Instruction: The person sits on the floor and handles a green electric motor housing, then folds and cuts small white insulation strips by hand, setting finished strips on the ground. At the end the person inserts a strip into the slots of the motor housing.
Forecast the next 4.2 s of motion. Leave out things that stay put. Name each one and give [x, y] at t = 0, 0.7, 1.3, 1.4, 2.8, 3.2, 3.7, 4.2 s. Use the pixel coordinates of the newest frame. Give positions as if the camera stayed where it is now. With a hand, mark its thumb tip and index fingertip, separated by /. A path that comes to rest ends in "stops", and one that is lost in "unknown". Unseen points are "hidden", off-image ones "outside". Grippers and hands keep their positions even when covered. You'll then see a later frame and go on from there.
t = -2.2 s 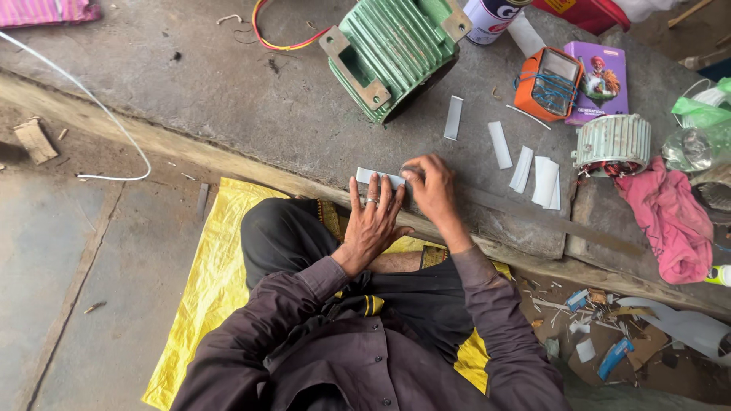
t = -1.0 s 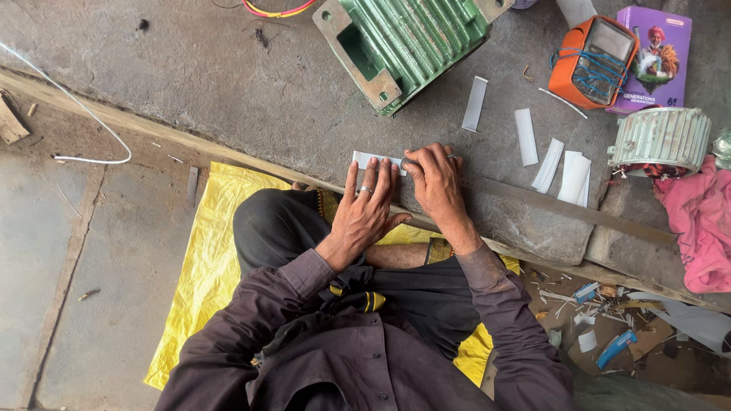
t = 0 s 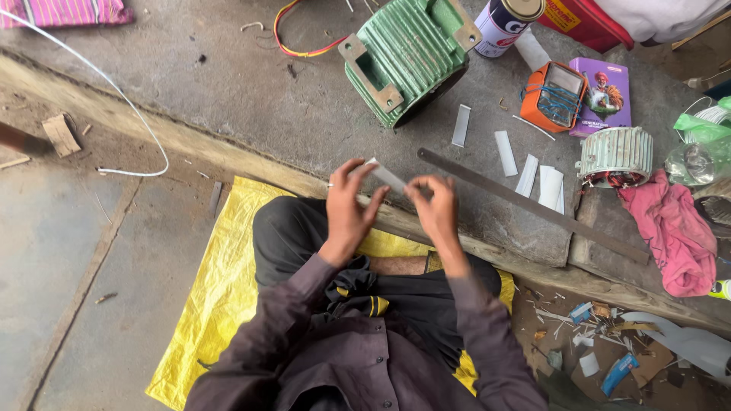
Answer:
white insulation strip: [387, 176] [414, 221] [397, 169] [401, 169] [387, 184] [388, 179] stops
left hand: [387, 192]/[372, 164] [410, 224]/[414, 215] [402, 179]/[396, 172] [406, 175]/[401, 164] [415, 227]/[406, 189] [412, 223]/[400, 183] [407, 227]/[398, 188] [408, 221]/[399, 181]
right hand: [407, 189]/[411, 186] [422, 218]/[427, 215] [421, 167]/[432, 150] [418, 167]/[428, 155] [410, 178]/[410, 171] [412, 176]/[412, 169] [411, 188]/[408, 180] [425, 168]/[426, 163]

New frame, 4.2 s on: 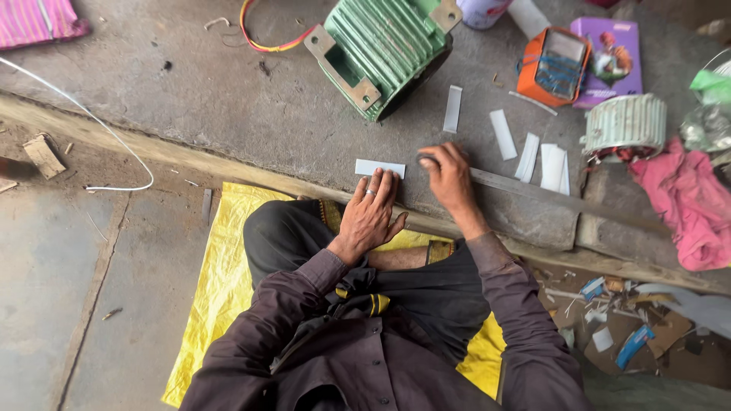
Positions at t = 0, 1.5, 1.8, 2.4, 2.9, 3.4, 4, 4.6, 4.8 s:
white insulation strip: [380, 169] [357, 146] stops
white insulation strip: [452, 110] [439, 170] [425, 212] [413, 226] [386, 201] [369, 176] [390, 176] [394, 172] [395, 172]
left hand: [405, 213]/[392, 172] [424, 172]/[419, 153] [426, 189]/[432, 181] [419, 213]/[420, 188] [391, 187]/[390, 186] [384, 176]/[384, 173] [417, 203]/[413, 175] [419, 211]/[416, 179] [418, 210]/[416, 179]
right hand: [418, 156]/[419, 150] [451, 141]/[454, 140] [447, 186]/[448, 178] [430, 208]/[437, 203] [442, 200]/[447, 191] [443, 187]/[448, 177] [425, 175]/[429, 168] [420, 171]/[422, 168] [421, 172]/[422, 167]

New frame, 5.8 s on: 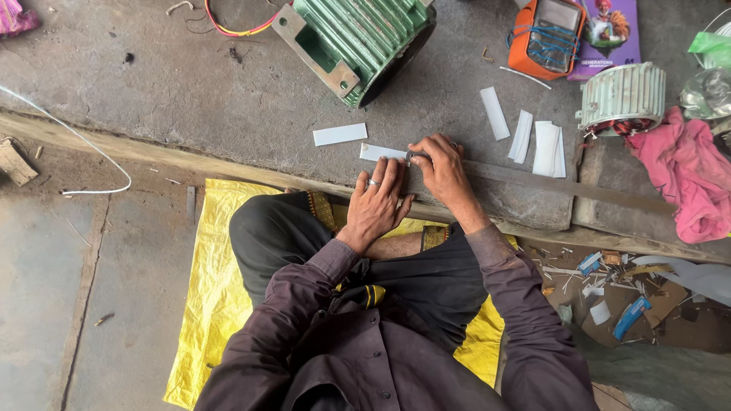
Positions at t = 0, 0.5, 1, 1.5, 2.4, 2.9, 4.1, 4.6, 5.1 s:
white insulation strip: [384, 154] [385, 153] [387, 150] [391, 152] [406, 202] [399, 195] [388, 140] stops
left hand: [412, 197]/[398, 159] [412, 196]/[399, 158] [413, 191]/[399, 153] [383, 174]/[369, 146] [406, 192]/[402, 180] [398, 194]/[396, 186] [420, 188]/[410, 149] [420, 187]/[411, 148] [415, 174]/[406, 140]
right hand: [413, 157]/[413, 152] [411, 156]/[414, 151] [411, 147]/[412, 144] [406, 157]/[414, 155] [417, 191]/[419, 179] [404, 200]/[407, 193] [417, 142]/[418, 135] [418, 138]/[418, 132] [419, 132]/[420, 125]

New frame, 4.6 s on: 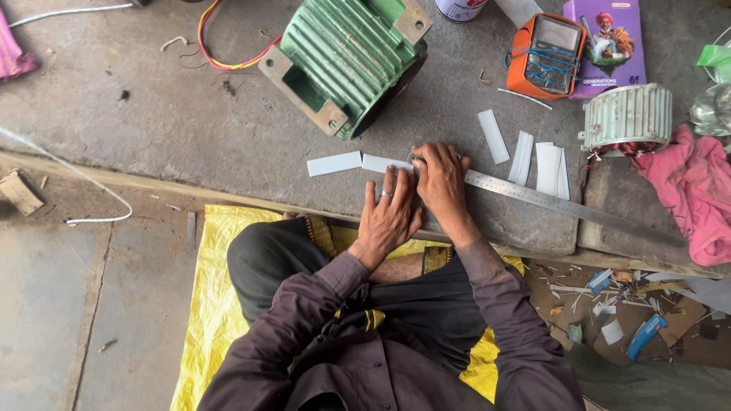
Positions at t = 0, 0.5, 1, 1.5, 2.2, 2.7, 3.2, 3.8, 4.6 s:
white insulation strip: [387, 164] [389, 159] [385, 164] [386, 161] [356, 173] [346, 168] stops
narrow white insulation strip: [521, 158] [521, 158] [521, 158] [521, 158] [521, 158] [521, 158] [529, 149] [547, 139] [532, 158]
left hand: [420, 210]/[409, 171] [414, 196]/[405, 162] [407, 207]/[398, 169] [406, 203]/[398, 165] [392, 212]/[378, 172] [390, 209]/[373, 169] [378, 233]/[360, 202] [377, 233]/[362, 206] [373, 234]/[360, 209]
right hand: [416, 161]/[417, 155] [417, 154]/[418, 147] [416, 170]/[412, 163] [418, 169]/[416, 162] [464, 175]/[471, 163] [511, 152]/[535, 149] [516, 150]/[528, 141] [537, 131]/[538, 133] [522, 140]/[528, 132]

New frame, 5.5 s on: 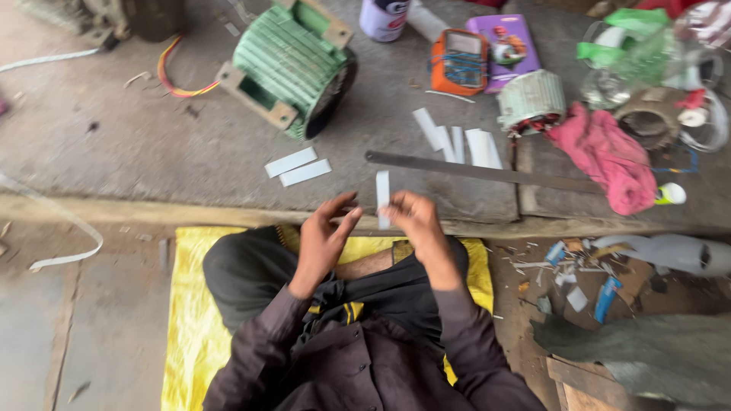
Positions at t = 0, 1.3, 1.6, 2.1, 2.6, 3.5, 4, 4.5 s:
narrow white insulation strip: [383, 198] [365, 233] [361, 235] [368, 236] [364, 223] [364, 211] stops
left hand: [357, 212]/[352, 195] [361, 218]/[361, 210] [360, 216]/[360, 208] [361, 216]/[361, 209] [360, 218]/[361, 209] [364, 213]/[363, 202] stops
right hand: [383, 209]/[382, 203] [369, 216]/[369, 208] [368, 218]/[368, 210] [371, 218]/[370, 210] [370, 219]/[369, 212] [373, 212]/[372, 202] stops

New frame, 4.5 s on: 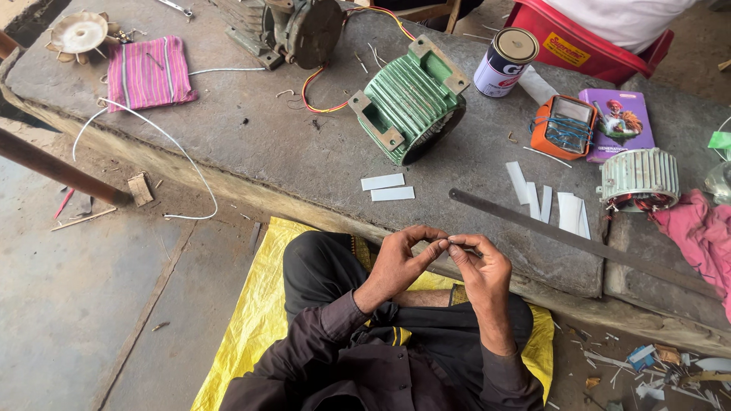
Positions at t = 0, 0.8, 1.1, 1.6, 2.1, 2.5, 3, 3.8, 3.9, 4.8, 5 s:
narrow white insulation strip: [447, 243] [447, 246] [441, 266] [444, 264] [448, 272] [448, 269] [450, 271] [452, 274] [452, 273] [444, 270] [446, 261]
left hand: [445, 246]/[445, 237] [440, 250]/[442, 243] [440, 251]/[444, 246] [443, 251]/[444, 246] [445, 256]/[448, 246] [445, 254]/[445, 241] [449, 256]/[453, 244] [455, 258]/[455, 247] [454, 261]/[456, 251] [444, 254]/[446, 253] [437, 245]/[440, 240]
right hand: [451, 249]/[452, 239] [451, 251]/[452, 243] [453, 254]/[453, 245] [455, 254]/[456, 247] [456, 256]/[459, 248] [457, 259]/[458, 245] [460, 260]/[463, 250] [467, 260]/[469, 252] [468, 260]/[470, 253] [466, 262]/[461, 254] [449, 282]/[447, 271]

